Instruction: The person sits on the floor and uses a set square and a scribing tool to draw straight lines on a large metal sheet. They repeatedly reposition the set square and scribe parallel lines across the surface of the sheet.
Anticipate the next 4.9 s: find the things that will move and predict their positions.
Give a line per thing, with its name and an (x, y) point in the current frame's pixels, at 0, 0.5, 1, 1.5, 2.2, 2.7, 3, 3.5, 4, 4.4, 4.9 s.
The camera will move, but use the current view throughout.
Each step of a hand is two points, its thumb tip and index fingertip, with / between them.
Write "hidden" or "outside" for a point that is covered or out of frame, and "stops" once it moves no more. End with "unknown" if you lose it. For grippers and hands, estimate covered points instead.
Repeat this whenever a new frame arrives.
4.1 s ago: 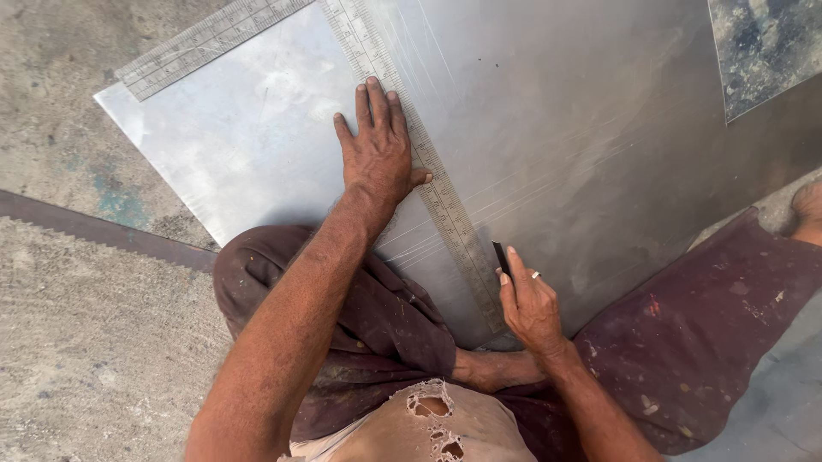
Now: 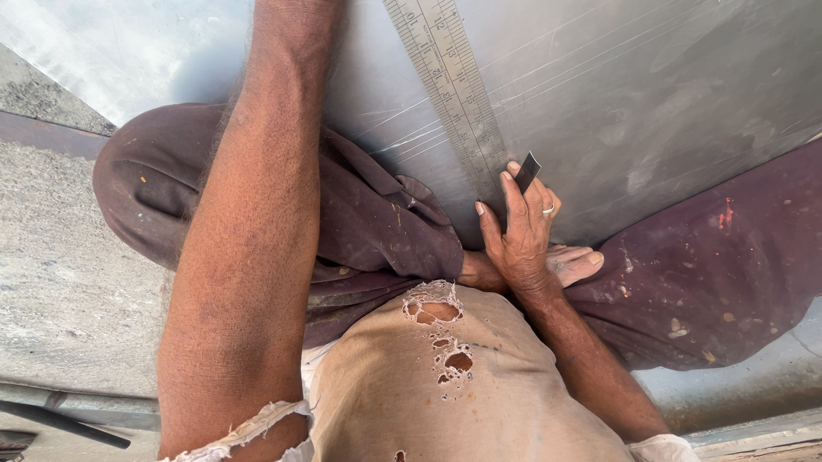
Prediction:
steel L-shaped set square: (424, 26) (426, 25) outside outside outside outside outside outside outside outside outside
flat black scribing tool: (527, 173) (527, 173) (525, 170) (525, 168) (530, 172) (536, 186) (538, 189) (534, 172) (524, 136) (568, 61) outside
right hand: (482, 207)/(507, 175) (482, 207)/(507, 174) (485, 201)/(506, 170) (484, 200)/(508, 169) (487, 202)/(511, 172) (494, 209)/(515, 180) (494, 211)/(516, 183) (491, 201)/(513, 169) (485, 177)/(508, 143) (553, 100)/(571, 59) outside

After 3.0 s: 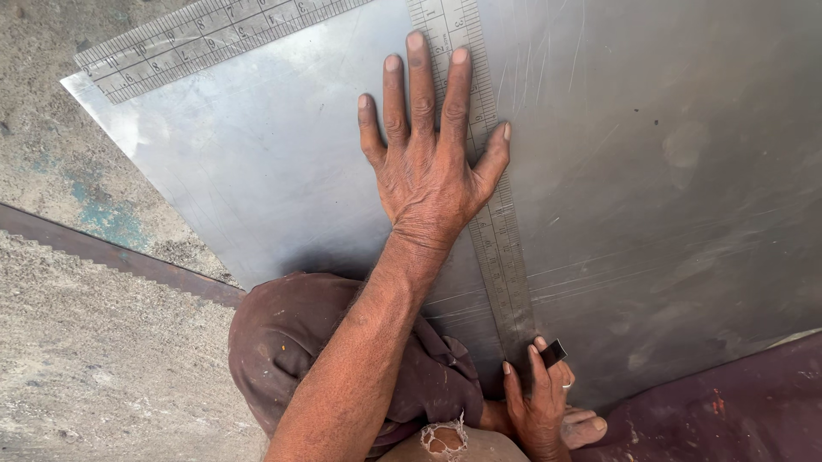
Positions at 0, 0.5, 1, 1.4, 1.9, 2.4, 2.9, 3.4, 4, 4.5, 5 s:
steel L-shaped set square: (492, 208) (488, 195) (484, 178) (486, 184) (496, 198) (496, 198) (499, 202) (498, 205) (469, 176) (464, 197) (464, 195)
flat black scribing tool: (551, 354) (549, 339) (541, 305) (589, 270) outside outside outside (543, 313) (541, 331) (538, 342) (539, 344)
left hand: (502, 127)/(464, 59) (497, 113)/(459, 44) (499, 200)/(467, 79) (493, 213)/(472, 91) (495, 221)/(474, 96) (495, 218)/(475, 98) (496, 223)/(476, 102) (496, 219)/(473, 92) (476, 101)/(426, 22) (459, 107)/(414, 36) (465, 100)/(414, 37)
right hand: (509, 365)/(533, 347) (507, 356)/(532, 335) (503, 332)/(527, 308) (575, 295)/(590, 268) (526, 6)/outside outside outside (547, 332)/(557, 308) (498, 349)/(526, 323) (492, 359)/(518, 334) (491, 360)/(517, 335)

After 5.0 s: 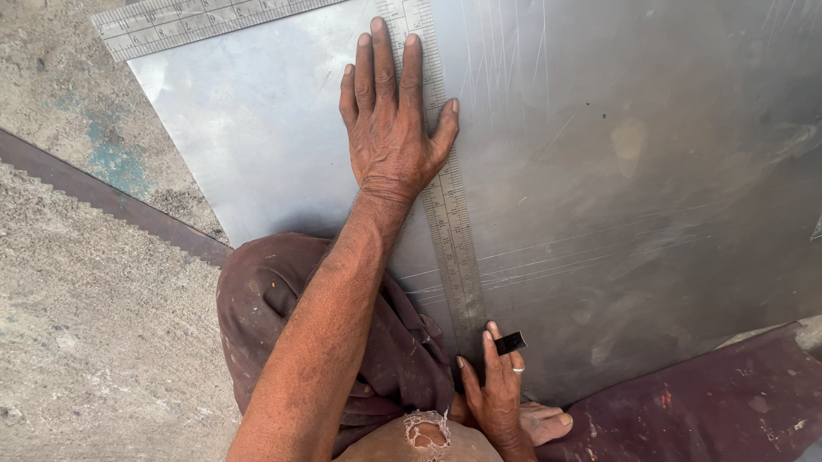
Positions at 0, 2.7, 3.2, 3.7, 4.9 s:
steel L-shaped set square: (444, 190) (444, 208) (444, 209) (440, 181) (447, 189)

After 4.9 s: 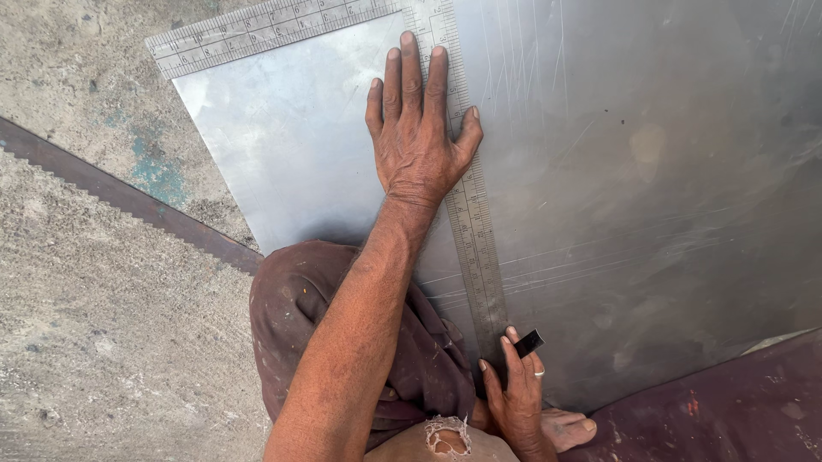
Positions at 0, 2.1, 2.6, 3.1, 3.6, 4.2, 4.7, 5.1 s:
steel L-shaped set square: (466, 195) (478, 220) (475, 220) (470, 211) (472, 204) (518, 311) stops
flat black scribing tool: (528, 344) (590, 262) outside outside (487, 169) (536, 324) (646, 377) (716, 443)
large notched metal sheet: (578, 193) (578, 193) (578, 193) (578, 193) (578, 193) (578, 193) (578, 193) (607, 183)
left hand: (468, 112)/(438, 53) (447, 162)/(414, 88) (460, 173)/(439, 40) (462, 177)/(443, 43) (458, 170)/(436, 42) (423, 161)/(394, 84) (282, 238)/(300, 237) (342, 271)/(372, 255)
right hand: (485, 363)/(507, 338) (581, 288)/(597, 259) (495, 27)/outside (468, 13)/outside (499, 212)/(500, 174) (540, 341)/(547, 322) (640, 394)/(637, 380) (699, 455)/(699, 444)

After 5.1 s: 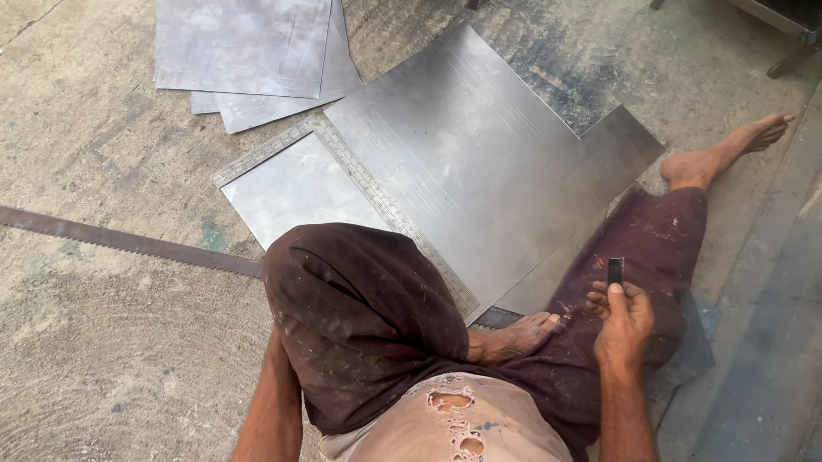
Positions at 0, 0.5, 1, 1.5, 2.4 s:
steel L-shaped set square: (388, 208) (388, 208) (388, 208) (456, 151) (390, 197)
flat black scribing tool: (615, 272) (609, 291) (598, 293) (573, 250) (500, 272)
large notched metal sheet: (452, 180) (474, 168) (499, 149) stops
left hand: (317, 258)/(337, 258) (329, 259)/(350, 258) (355, 251)/(376, 250) (288, 188)/(286, 189) (265, 220)/(251, 211)
right hand: (614, 287)/(613, 284) (612, 305)/(610, 301) (599, 306)/(609, 291) (560, 268)/(558, 260) (478, 300)/(494, 277)

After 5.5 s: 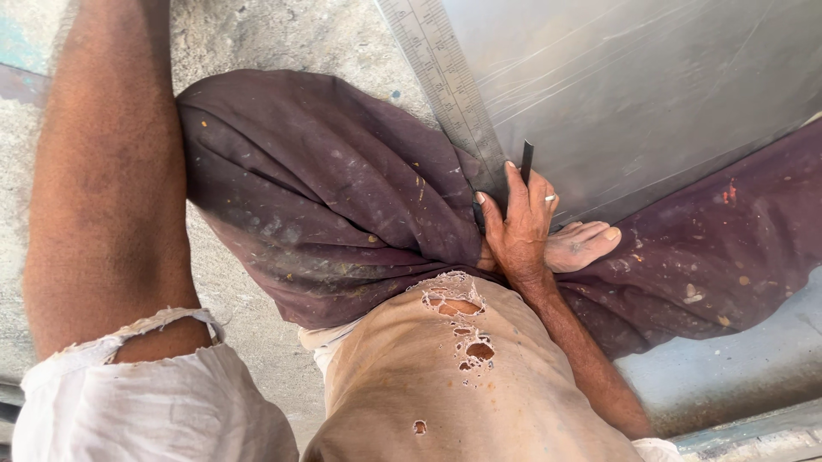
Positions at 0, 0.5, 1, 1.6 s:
steel L-shaped set square: (417, 26) outside outside outside

